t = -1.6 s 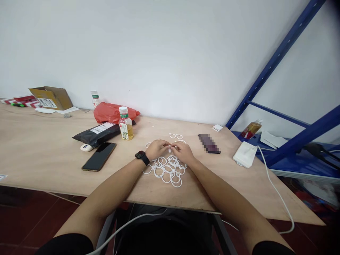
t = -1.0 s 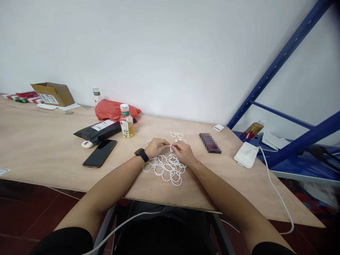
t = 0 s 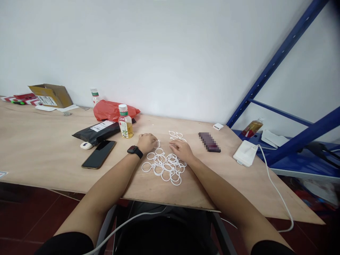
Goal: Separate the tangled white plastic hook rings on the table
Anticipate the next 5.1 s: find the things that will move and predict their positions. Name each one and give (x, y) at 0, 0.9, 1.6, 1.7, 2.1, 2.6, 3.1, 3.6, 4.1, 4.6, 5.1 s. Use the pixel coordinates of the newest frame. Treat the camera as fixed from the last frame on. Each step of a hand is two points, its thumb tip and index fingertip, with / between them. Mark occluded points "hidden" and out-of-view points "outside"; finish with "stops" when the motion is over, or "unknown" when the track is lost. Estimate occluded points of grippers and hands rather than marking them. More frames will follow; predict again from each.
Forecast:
white plastic hook ring: (157, 144) (171, 143) (176, 141) hidden hidden hidden hidden hidden hidden hidden hidden
white plastic hook ring: hidden hidden (161, 154) (162, 151) (166, 146) (172, 142) (178, 142) hidden hidden hidden hidden
white plastic hook ring: hidden hidden hidden hidden hidden (150, 157) (152, 155) (159, 146) (166, 146) (166, 147) (177, 141)
left hand: (156, 142)/(158, 142) (172, 146)/(172, 144) (161, 149)/(162, 149) (160, 146)/(162, 148) (165, 143)/(166, 144) (155, 156)/(154, 153) (156, 152)/(156, 152) (158, 144)/(160, 145) (165, 142)/(165, 143) (166, 143)/(167, 144) (162, 154)/(166, 153)
right hand: (171, 146)/(169, 143) (171, 143)/(171, 144) (177, 141)/(176, 141) (173, 144)/(172, 143) (170, 146)/(168, 143) (175, 142)/(176, 143) (182, 138)/(183, 137) (177, 141)/(176, 140) (171, 146)/(168, 144) (170, 146)/(169, 146) (180, 139)/(179, 137)

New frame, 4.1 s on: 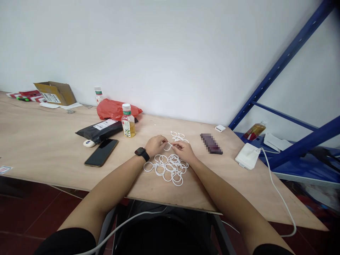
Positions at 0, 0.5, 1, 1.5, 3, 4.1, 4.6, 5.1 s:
white plastic hook ring: (167, 147) (167, 148) (179, 141) hidden hidden hidden hidden hidden
white plastic hook ring: hidden hidden (166, 157) (166, 145) (171, 148) (178, 146) hidden hidden
left hand: (166, 143)/(167, 143) (167, 143)/(168, 144) (164, 154)/(167, 153) (164, 144)/(165, 145) (172, 146)/(172, 145) (173, 156)/(176, 153) (169, 145)/(170, 147) (171, 146)/(171, 149)
right hand: (172, 146)/(170, 144) (172, 146)/(171, 146) (182, 140)/(181, 137) (174, 146)/(172, 143) (173, 145)/(170, 144) (181, 142)/(177, 140) (177, 145)/(173, 143) (173, 146)/(172, 143)

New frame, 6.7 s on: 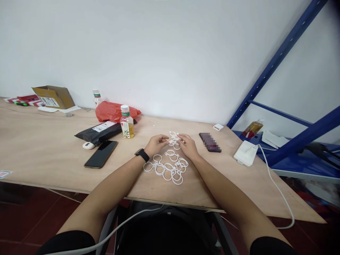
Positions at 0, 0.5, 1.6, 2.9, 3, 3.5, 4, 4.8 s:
white plastic hook ring: (171, 152) (171, 152) (172, 147) (173, 144) (173, 144) (173, 145) (178, 145) hidden
white plastic hook ring: (174, 157) (174, 157) (174, 157) (174, 157) (174, 157) (174, 157) (173, 153) (172, 147)
left hand: (170, 142)/(169, 139) (172, 145)/(173, 141) (169, 147)/(170, 148) (171, 143)/(173, 142) stops
right hand: (179, 140)/(176, 137) (173, 144)/(170, 143) (172, 148)/(168, 146) (171, 147)/(171, 140) (171, 147)/(171, 140) (172, 147)/(171, 141) (181, 140)/(180, 140) (174, 146)/(170, 145)

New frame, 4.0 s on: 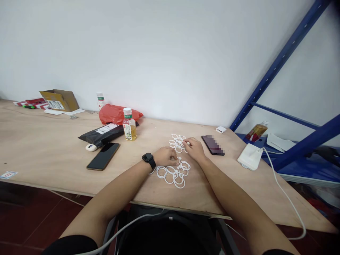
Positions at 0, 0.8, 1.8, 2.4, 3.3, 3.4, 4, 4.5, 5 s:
white plastic hook ring: (175, 155) (174, 149) (173, 144) hidden hidden hidden hidden hidden hidden
white plastic hook ring: hidden hidden (159, 160) (170, 149) (177, 148) (178, 148) hidden hidden hidden
white plastic hook ring: hidden hidden hidden hidden hidden hidden (178, 157) (174, 148) (173, 150)
right hand: (183, 142)/(182, 142) (175, 148)/(172, 147) (176, 149)/(173, 148) (173, 149)/(170, 146) (179, 144)/(176, 139) (180, 144)/(178, 139) (181, 143)/(178, 142) (176, 147)/(174, 145) (174, 146)/(174, 146)

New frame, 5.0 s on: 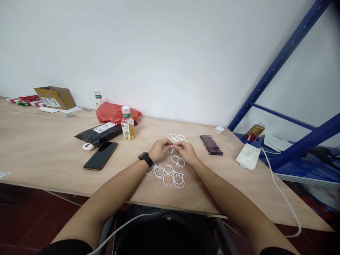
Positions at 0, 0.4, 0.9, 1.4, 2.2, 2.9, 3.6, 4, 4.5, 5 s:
white plastic hook ring: (175, 159) (175, 159) (174, 149) (172, 147) (172, 146) (178, 146) hidden hidden hidden hidden
white plastic hook ring: (181, 163) (181, 163) (174, 153) (172, 154) (173, 154) (170, 155) (175, 144) (171, 148) (177, 148) hidden
left hand: (175, 146)/(174, 146) (172, 150)/(176, 146) (171, 152)/(172, 153) (173, 145)/(171, 147) (171, 141)/(171, 144) (171, 154)/(170, 154) (172, 145)/(173, 145) (172, 145)/(172, 146) (172, 149)/(172, 147) (167, 151)/(165, 152)
right hand: (174, 146)/(173, 146) (179, 142)/(176, 141) (177, 146)/(174, 144) (176, 150)/(172, 145) (174, 150)/(174, 153) (180, 144)/(182, 150) (176, 145)/(175, 141) (173, 147)/(170, 146) (179, 144)/(177, 142) (175, 151)/(170, 148)

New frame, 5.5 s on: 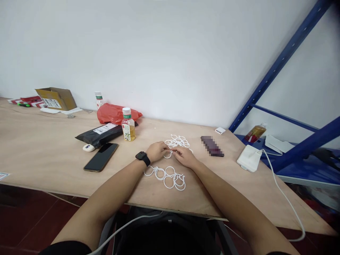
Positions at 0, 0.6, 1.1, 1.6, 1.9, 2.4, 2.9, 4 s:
white plastic hook ring: (168, 154) (171, 153) (178, 148) hidden hidden hidden hidden hidden
white plastic hook ring: (169, 171) (169, 171) (170, 170) (169, 149) (169, 149) (170, 150) (177, 148) hidden
white plastic hook ring: (160, 174) (160, 174) (160, 174) (160, 174) (160, 174) (160, 174) (160, 174) (171, 145)
left hand: (169, 150)/(170, 151) (172, 150)/(174, 150) (172, 171)/(172, 165) (167, 145)/(167, 146) (168, 146)/(167, 147) (170, 147)/(169, 149) (160, 172)/(162, 166) (173, 143)/(173, 141)
right hand: (174, 152)/(169, 150) (174, 149)/(172, 150) (179, 145)/(178, 144) (176, 149)/(173, 146) (174, 150)/(171, 147) (175, 148)/(173, 148) (179, 145)/(179, 140) (173, 150)/(171, 150)

